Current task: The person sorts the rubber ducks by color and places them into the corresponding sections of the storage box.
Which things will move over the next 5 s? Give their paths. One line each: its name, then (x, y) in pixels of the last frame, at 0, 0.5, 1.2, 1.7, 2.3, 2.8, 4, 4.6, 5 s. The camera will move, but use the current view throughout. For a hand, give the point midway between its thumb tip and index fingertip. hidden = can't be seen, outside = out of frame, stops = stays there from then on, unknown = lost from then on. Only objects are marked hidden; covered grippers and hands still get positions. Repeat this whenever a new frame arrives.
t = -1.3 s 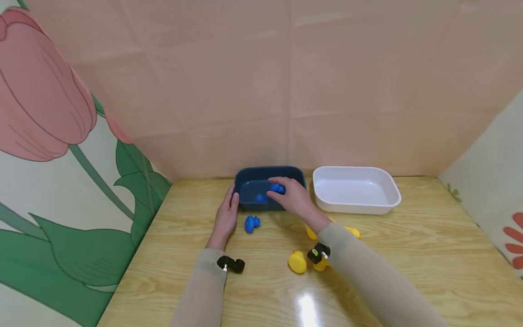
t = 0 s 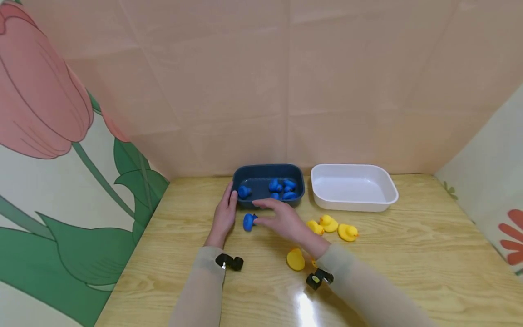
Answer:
blue rubber duck: (249, 222) (249, 222) (250, 221) (249, 222) (249, 222) (250, 223) (248, 224) (256, 216) (262, 197)
right hand: (263, 211) (260, 219) (260, 220) (261, 222) (261, 221) (264, 224) (258, 225) (265, 218) (271, 200)

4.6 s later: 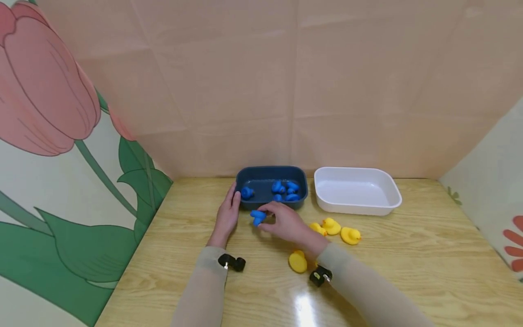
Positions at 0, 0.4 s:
blue rubber duck: (258, 217) (265, 198)
right hand: (268, 219) (274, 201)

